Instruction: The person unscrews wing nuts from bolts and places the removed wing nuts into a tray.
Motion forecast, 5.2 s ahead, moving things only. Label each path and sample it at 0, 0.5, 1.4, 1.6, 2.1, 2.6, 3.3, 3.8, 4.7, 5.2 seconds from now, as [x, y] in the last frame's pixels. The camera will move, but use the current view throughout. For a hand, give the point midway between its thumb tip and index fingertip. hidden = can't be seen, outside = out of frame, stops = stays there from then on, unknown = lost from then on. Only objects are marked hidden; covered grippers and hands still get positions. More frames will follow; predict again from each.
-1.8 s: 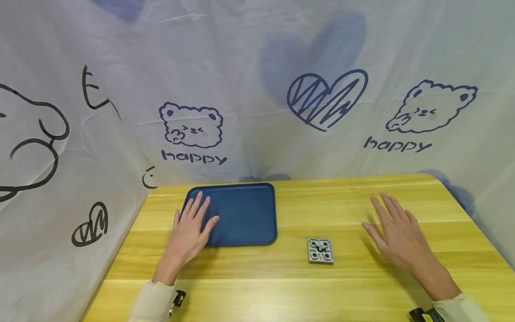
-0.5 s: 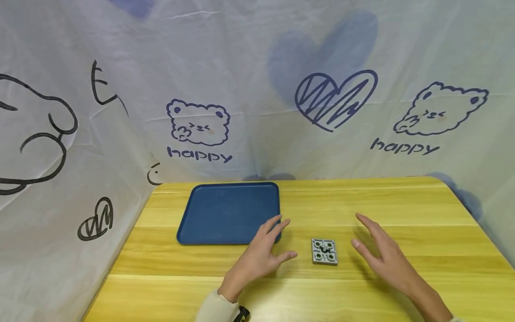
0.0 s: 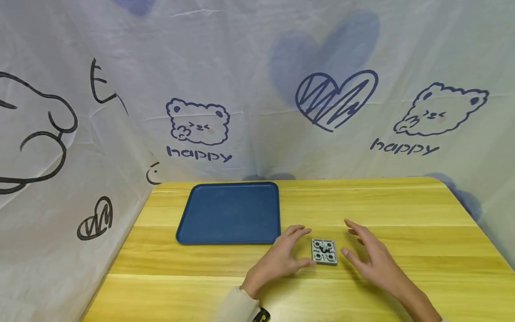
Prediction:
gray square plate with bolt: [324, 251] [324, 251] [319, 256] [314, 252] [302, 240] [294, 226] [293, 221] [291, 220] [287, 218] [291, 222]
black wing nut: [324, 250] [324, 250] [321, 253] [318, 249] [307, 242] [302, 233] [299, 227] [298, 227] [293, 224] [297, 227]
left hand: [309, 240] [317, 247] [312, 249] [309, 245] [301, 235] [295, 223] [292, 219] [291, 218] [286, 215] [290, 219]
right hand: [337, 229] [329, 237] [322, 238] [319, 238] [303, 236] [295, 225] [294, 222] [292, 226] [294, 217] [292, 221]

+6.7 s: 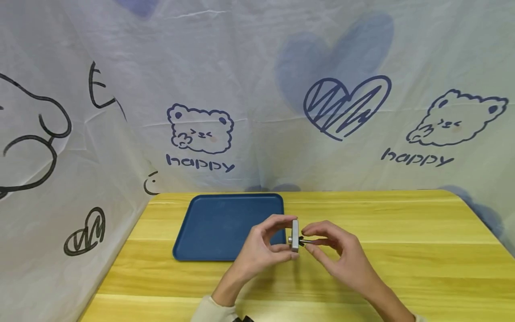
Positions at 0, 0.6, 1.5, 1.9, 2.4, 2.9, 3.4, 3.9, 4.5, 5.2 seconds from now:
right hand: [301, 237] [302, 237] [299, 245] [297, 246] [307, 232] [300, 237] [300, 238] [298, 244] [298, 247] [300, 235]

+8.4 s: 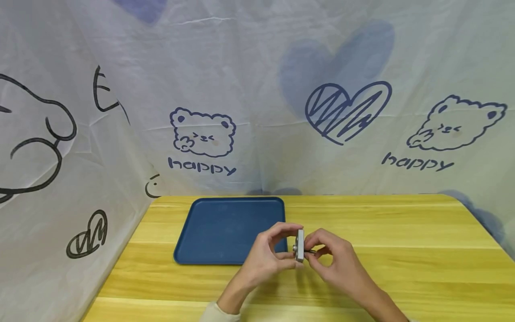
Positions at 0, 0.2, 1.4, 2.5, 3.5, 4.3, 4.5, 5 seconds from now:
right hand: [300, 249] [301, 251] [302, 239] [300, 247] [306, 232] [302, 243] [301, 244] [299, 247]

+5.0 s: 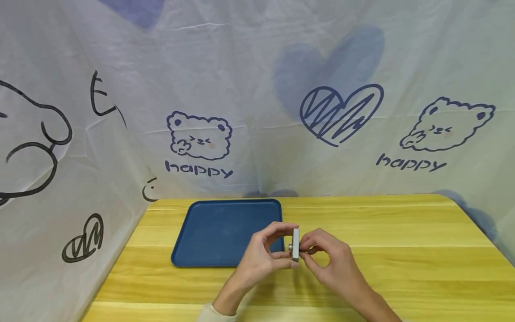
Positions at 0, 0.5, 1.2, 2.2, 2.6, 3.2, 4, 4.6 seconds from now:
right hand: [296, 248] [296, 249] [298, 240] [297, 249] [296, 249] [298, 237] [297, 244] [294, 249]

